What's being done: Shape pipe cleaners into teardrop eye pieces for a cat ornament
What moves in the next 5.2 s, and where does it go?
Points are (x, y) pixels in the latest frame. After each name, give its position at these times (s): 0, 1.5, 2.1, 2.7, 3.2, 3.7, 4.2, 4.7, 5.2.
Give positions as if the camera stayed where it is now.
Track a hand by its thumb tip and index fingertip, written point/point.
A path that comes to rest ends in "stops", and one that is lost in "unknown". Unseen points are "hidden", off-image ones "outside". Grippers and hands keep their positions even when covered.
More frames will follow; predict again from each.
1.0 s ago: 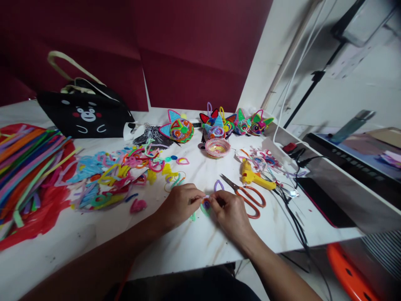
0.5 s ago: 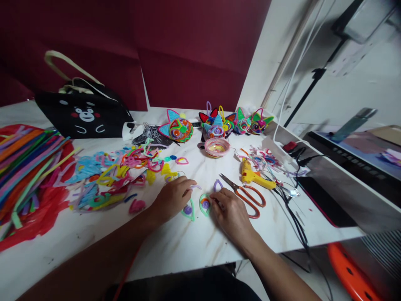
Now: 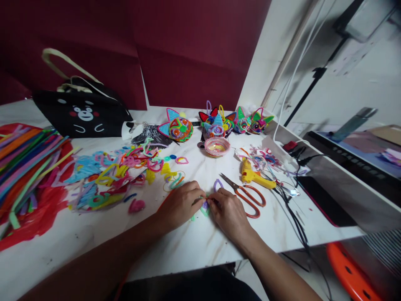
left hand: (203, 199)/(206, 200) (202, 199)/(206, 202) (197, 195)/(201, 200) (199, 199)/(203, 203) (202, 199)/(203, 204) (202, 202)/(208, 200) (203, 204)/(206, 204) (169, 159)/(169, 164) (132, 138)/(133, 147)
right hand: (211, 200)/(208, 203) (210, 213)/(209, 212) (216, 208)/(209, 206) (216, 208)/(208, 204) (216, 208)/(207, 206) (220, 206)/(212, 203) (220, 207)/(213, 205) (216, 210)/(215, 215) (218, 210)/(216, 216)

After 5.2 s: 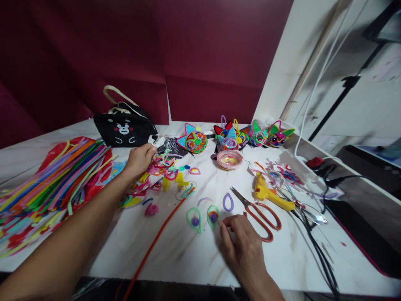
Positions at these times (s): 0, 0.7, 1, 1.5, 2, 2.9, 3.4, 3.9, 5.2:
short yellow pipe cleaner: hidden hidden hidden (175, 154) (168, 155) (187, 170) (208, 183) stops
left hand: (155, 150)/(155, 156) (180, 161)/(177, 162) (179, 158)/(177, 159) (175, 141)/(175, 141) (168, 144)/(168, 140) (193, 167)/(194, 165) (194, 167)/(197, 164) unknown

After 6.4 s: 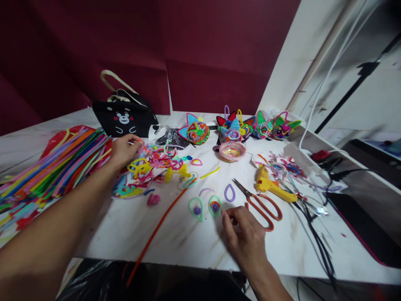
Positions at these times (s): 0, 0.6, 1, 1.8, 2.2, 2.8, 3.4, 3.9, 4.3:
short blue pipe cleaner: (149, 191) (149, 191) (149, 191) (149, 191) (149, 191) (149, 191) (183, 194) (218, 197) (225, 197)
short orange pipe cleaner: hidden (152, 136) (162, 134) (204, 175) (188, 159) (187, 164) stops
pink pipe cleaner loop: hidden (151, 150) (159, 152) (196, 184) (187, 179) stops
left hand: (142, 144)/(141, 142) (153, 135)/(152, 134) (166, 139)/(165, 135) (205, 173)/(208, 174) (188, 155)/(192, 153) (152, 178)/(153, 179) (151, 175)/(148, 179) (215, 200)/(219, 194) (221, 198)/(219, 203)
right hand: (227, 214)/(225, 220) (227, 214)/(225, 220) (228, 214)/(226, 221) (234, 210)/(234, 218) (233, 211)/(233, 218) (231, 213)/(232, 220) (230, 213)/(230, 220) (226, 212)/(225, 201) (232, 202)/(229, 204)

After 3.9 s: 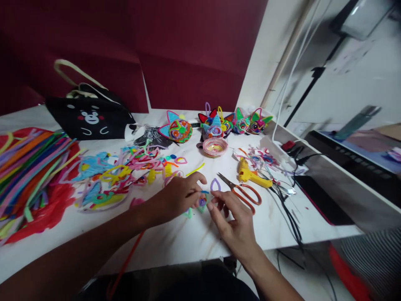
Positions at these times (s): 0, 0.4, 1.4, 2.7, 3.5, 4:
short blue pipe cleaner: (204, 192) (211, 192) (208, 190) (208, 181) (204, 182) (202, 192)
left hand: (201, 196)/(205, 189) (207, 193)/(206, 198) (201, 191)/(201, 198) (192, 172)/(196, 173) (197, 184)/(196, 192) (197, 184)/(196, 191)
right hand: (212, 205)/(211, 195) (218, 195)/(215, 197) (206, 195)/(210, 195) (209, 186)/(212, 186) (204, 185)/(207, 187) (210, 191)/(208, 194)

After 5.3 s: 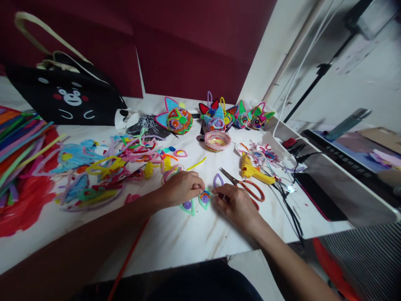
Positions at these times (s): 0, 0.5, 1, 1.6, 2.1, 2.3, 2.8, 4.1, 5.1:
right hand: (218, 199)/(211, 195) (211, 202)/(206, 199) (209, 200)/(203, 199) (222, 198)/(217, 198) (218, 203)/(210, 201) (217, 203)/(211, 201) (214, 205)/(207, 200) stops

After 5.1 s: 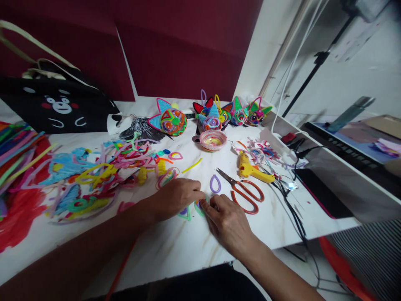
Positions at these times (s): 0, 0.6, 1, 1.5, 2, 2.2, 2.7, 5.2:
left hand: (197, 199)/(196, 202) (198, 202)/(195, 204) (198, 200)/(195, 203) (194, 189)/(196, 192) (200, 195)/(208, 191) (200, 238)/(213, 201) (198, 251)/(212, 203) (198, 261)/(207, 265)
right hand: (207, 208)/(201, 203) (207, 209)/(202, 203) (209, 209)/(202, 203) (223, 208)/(218, 208) (231, 225)/(227, 226) stops

